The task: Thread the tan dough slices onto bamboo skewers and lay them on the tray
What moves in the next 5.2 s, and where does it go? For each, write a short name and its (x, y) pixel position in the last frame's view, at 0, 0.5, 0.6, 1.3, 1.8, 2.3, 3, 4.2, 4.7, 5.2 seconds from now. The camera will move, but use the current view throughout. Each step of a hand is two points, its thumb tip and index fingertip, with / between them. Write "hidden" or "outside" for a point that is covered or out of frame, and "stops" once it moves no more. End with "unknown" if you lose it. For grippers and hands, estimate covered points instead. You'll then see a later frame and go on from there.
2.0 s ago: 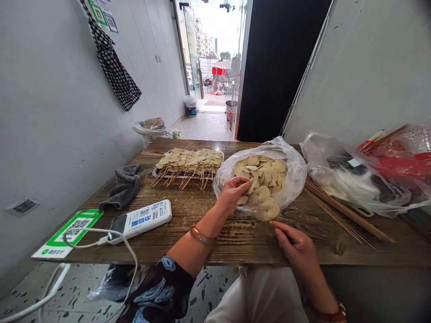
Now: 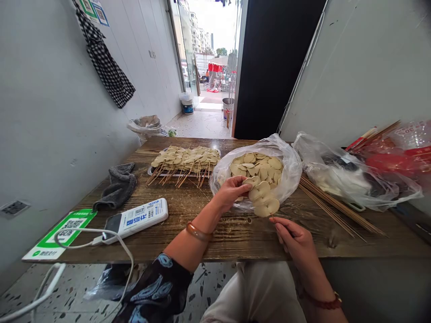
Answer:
bamboo skewer loaded with tan slices: (264, 201) (263, 201) (263, 201) (258, 201) (253, 190) (249, 191) (257, 195) (248, 198) stops
left hand: (254, 186)/(252, 186) (251, 182)/(253, 180) (250, 181)/(252, 181) (250, 186)/(253, 181) (248, 181)/(254, 182) (248, 178)/(252, 177) (257, 185)/(261, 186) (242, 175)/(242, 177) (245, 179)/(242, 177) (241, 173)/(244, 174)
right hand: (276, 224)/(269, 219) (275, 224)/(268, 220) (274, 225)/(267, 220) (273, 225)/(266, 221) (262, 212)/(255, 207) (256, 214)/(251, 211) (260, 213)/(254, 210) (255, 218)/(250, 215) (260, 215)/(254, 213) (258, 216)/(253, 215)

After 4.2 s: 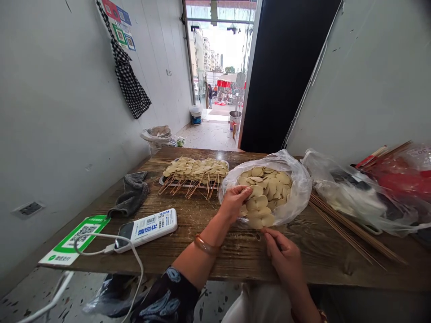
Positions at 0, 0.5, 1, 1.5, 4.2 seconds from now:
left hand: (254, 190)/(253, 191) (257, 194)/(253, 191) (253, 188)/(255, 188) (256, 192)/(257, 192) (257, 195)/(259, 200)
right hand: (266, 235)/(260, 231) (271, 232)/(264, 229) (270, 233)/(263, 230) (268, 233)/(261, 231) (128, 319)/(119, 283)

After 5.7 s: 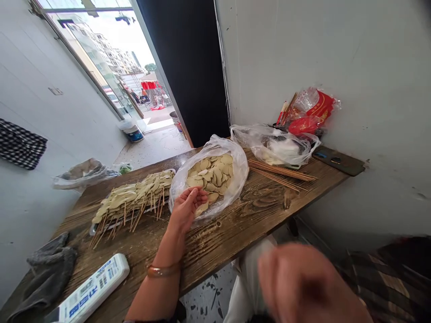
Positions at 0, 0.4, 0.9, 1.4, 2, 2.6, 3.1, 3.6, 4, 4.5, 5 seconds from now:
thin bamboo skewer: hidden hidden hidden hidden (252, 178) (229, 200) (231, 198) (229, 201) (228, 204) (228, 208) (233, 201)
left hand: (199, 190)/(202, 189) (192, 192)/(197, 192) (188, 193)/(194, 194) (185, 193)/(192, 194) (180, 190)/(184, 190) (194, 199)/(197, 197) (198, 210)/(198, 211) (197, 197)/(194, 197) (200, 199)/(198, 189) (199, 198)/(197, 196) (199, 198)/(201, 196)

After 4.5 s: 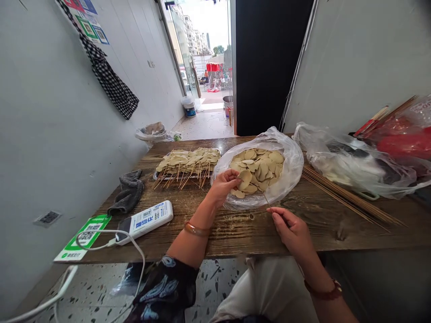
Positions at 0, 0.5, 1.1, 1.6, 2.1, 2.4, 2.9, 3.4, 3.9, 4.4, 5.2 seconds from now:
thin bamboo skewer: (267, 202) (275, 198) (275, 198) (274, 198) (277, 198) (278, 199) (275, 199) (267, 200) stops
large round tan dough slice: hidden hidden hidden hidden hidden hidden (251, 164) (252, 175) (249, 173) (249, 175) (252, 178)
left hand: (244, 180)/(240, 178) (242, 181)/(243, 179) (248, 190)/(252, 189) (254, 192)/(252, 188) (244, 165)/(243, 169) (259, 165)/(257, 168) (251, 165)/(246, 164) (253, 177)/(249, 175) (250, 175)/(245, 174) (252, 179)/(249, 178) (253, 180)/(250, 176)
right hand: (273, 214)/(266, 210) (279, 211)/(273, 208) (279, 210)/(273, 206) (280, 210)/(271, 206) (283, 210)/(272, 206) (284, 210)/(273, 205) (281, 209)/(271, 206) (273, 213)/(265, 208) stops

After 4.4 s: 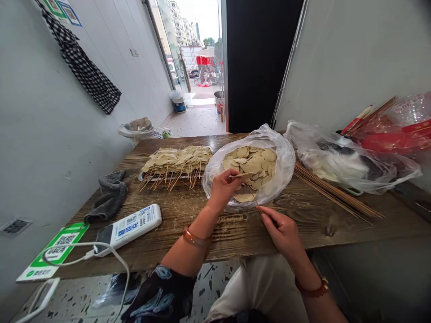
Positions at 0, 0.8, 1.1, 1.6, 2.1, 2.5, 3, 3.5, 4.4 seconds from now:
thin bamboo skewer: (257, 202) (257, 202) (255, 201) (258, 202) (259, 201) (264, 202) (262, 205) (264, 205) (269, 204)
large round tan dough slice: (242, 176) (245, 178) (245, 179) (249, 183) (250, 181) (257, 186) (253, 188) (254, 188) (265, 194)
left hand: (245, 179)/(242, 178) (246, 181)/(242, 177) (244, 179)/(241, 179) (247, 182)/(243, 182) (249, 180)/(245, 181) (257, 187)/(252, 187) (253, 185)/(257, 188) (257, 186)/(261, 190) (228, 184)/(225, 183)
right hand: (263, 216)/(256, 208) (263, 216)/(256, 209) (264, 218)/(256, 210) (264, 217)/(258, 209) (265, 215)/(258, 209) (268, 214)/(261, 209) (265, 216)/(260, 213) (267, 216)/(262, 213) (272, 213)/(266, 209)

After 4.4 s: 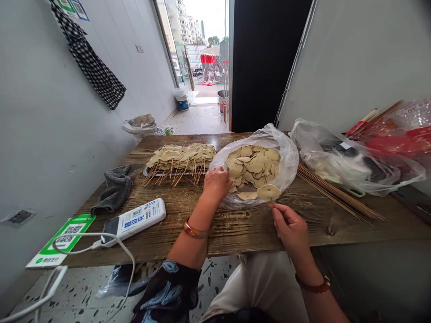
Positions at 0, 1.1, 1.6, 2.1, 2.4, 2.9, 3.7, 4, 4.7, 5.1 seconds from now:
left hand: (231, 181)/(228, 180) (236, 198)/(239, 193) (235, 172)/(231, 174) (234, 166)/(230, 168) (249, 187)/(249, 189) (225, 182)/(231, 179) (239, 172)/(235, 170) (238, 171)/(235, 174) (233, 188)/(229, 189) (238, 178)/(235, 178)

